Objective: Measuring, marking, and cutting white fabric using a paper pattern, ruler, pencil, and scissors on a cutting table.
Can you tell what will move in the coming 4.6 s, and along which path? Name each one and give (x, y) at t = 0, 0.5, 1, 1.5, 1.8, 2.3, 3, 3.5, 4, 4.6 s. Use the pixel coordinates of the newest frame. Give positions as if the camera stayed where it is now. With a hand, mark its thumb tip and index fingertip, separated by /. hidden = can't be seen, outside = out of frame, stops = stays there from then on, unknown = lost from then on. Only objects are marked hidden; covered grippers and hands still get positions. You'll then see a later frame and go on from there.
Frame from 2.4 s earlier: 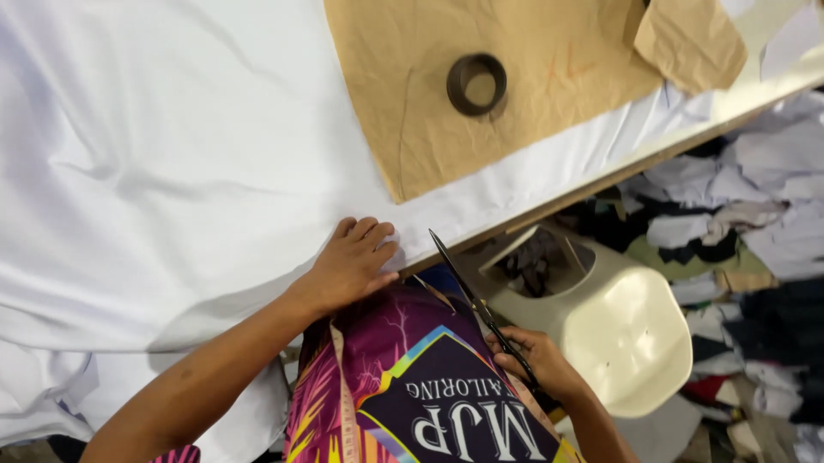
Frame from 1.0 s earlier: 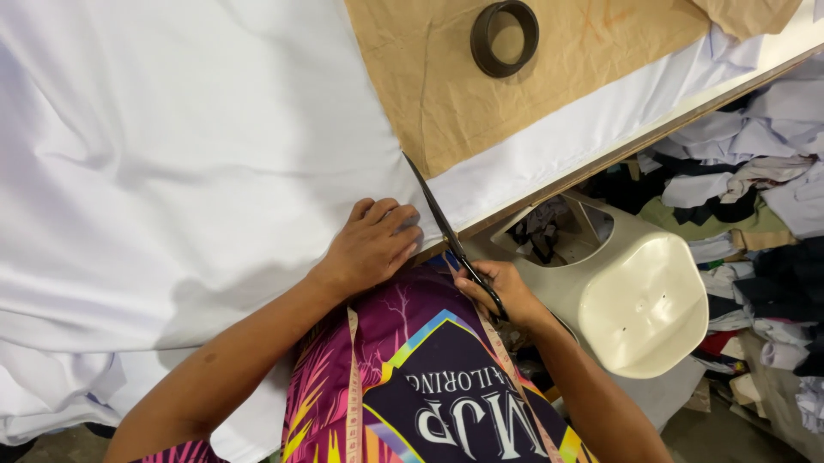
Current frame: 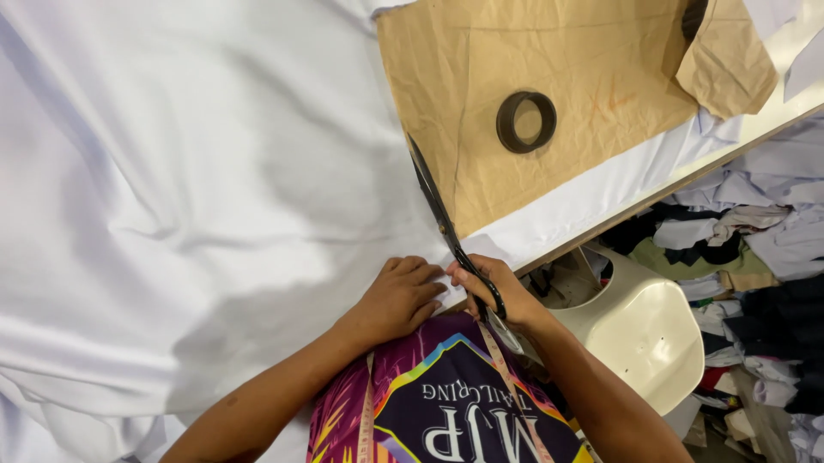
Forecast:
black tailor's scissors: (453, 242) (437, 214) (427, 182) (412, 144) (407, 136) (427, 166) (548, 294) (674, 267) (741, 286) (776, 198)
white fabric sheet: (219, 193) (184, 173) (172, 156) (170, 153) (171, 153) (157, 139) outside stops
left hand: (439, 303)/(443, 291) (370, 105)/(375, 90) (351, 41)/outside (351, 37)/outside (353, 39)/outside (351, 34)/outside (431, 143)/(437, 112) (645, 184)/(649, 170) (740, 129)/(743, 108) (751, 144)/(749, 134)
right hand: (451, 263)/(451, 281) (433, 240)/(442, 260) (427, 208)/(422, 225) (408, 164)/(410, 190) (400, 152)/(401, 181) (434, 187)/(422, 212) (545, 334)/(540, 331) (680, 283)/(669, 280) (733, 304)/(718, 306) (771, 208)/(760, 211)

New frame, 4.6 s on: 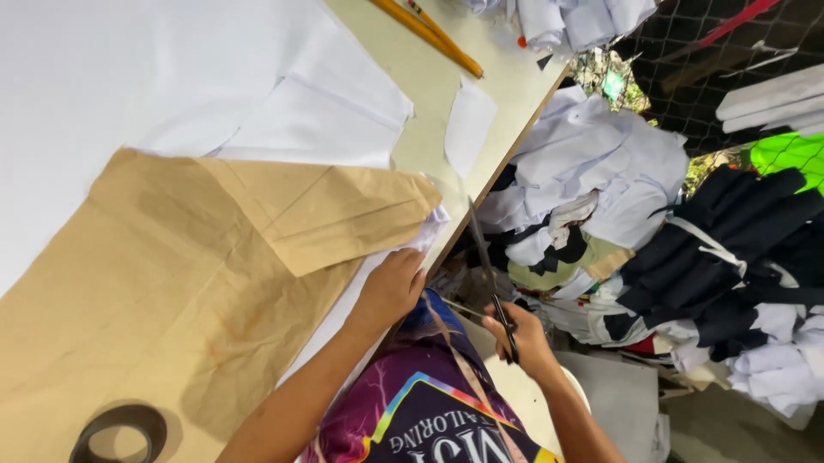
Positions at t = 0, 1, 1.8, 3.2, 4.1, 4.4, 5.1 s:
black tailor's scissors: (494, 293) (451, 87) stops
brown paper pattern: (193, 283) (193, 283) (189, 319) (193, 306) (212, 288) stops
white fabric sheet: (142, 77) (142, 77) (142, 77) (142, 77) (6, 143) outside outside
left hand: (428, 268)/(429, 251) (527, 173)/(518, 155) (306, 187)/(277, 173) (256, 336)/(240, 329) (262, 321)/(248, 311) (300, 306)/(290, 294) (353, 284)/(353, 273)
right hand: (484, 319)/(487, 313) (415, 123)/(403, 121) (395, 215)/(354, 145) (171, 359)/(100, 330) (277, 59)/(263, 34) (427, 115)/(427, 111) (428, 121)/(429, 115)

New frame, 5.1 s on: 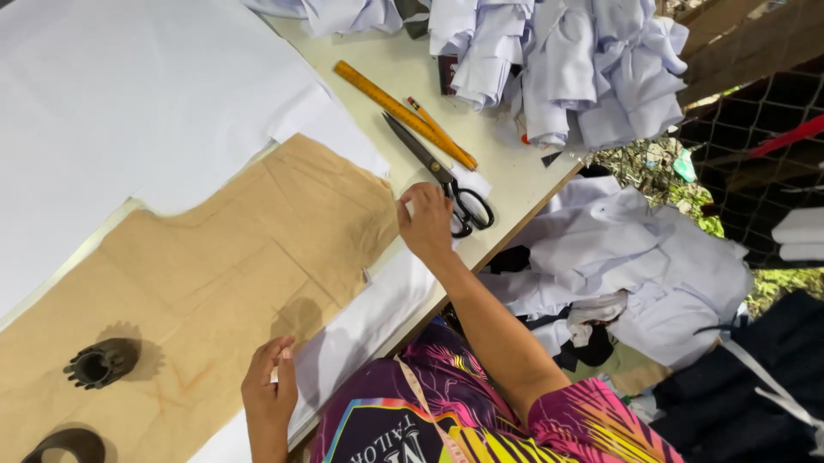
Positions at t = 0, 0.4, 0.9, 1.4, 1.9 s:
orange ruler: (404, 114) (410, 92) (319, 310) (207, 316) (214, 296)
yellow pencil: (438, 130) (429, 121) (371, 306) (370, 245) (391, 193)
left hand: (285, 353)/(292, 340) (323, 327)/(329, 317) (332, 313)/(330, 302) (212, 327)/(186, 316) (256, 335)/(215, 292)
right hand: (407, 201)/(408, 196) (442, 145)/(449, 143) (380, 314)/(386, 321) (383, 266)/(375, 260) (394, 216)/(403, 205)

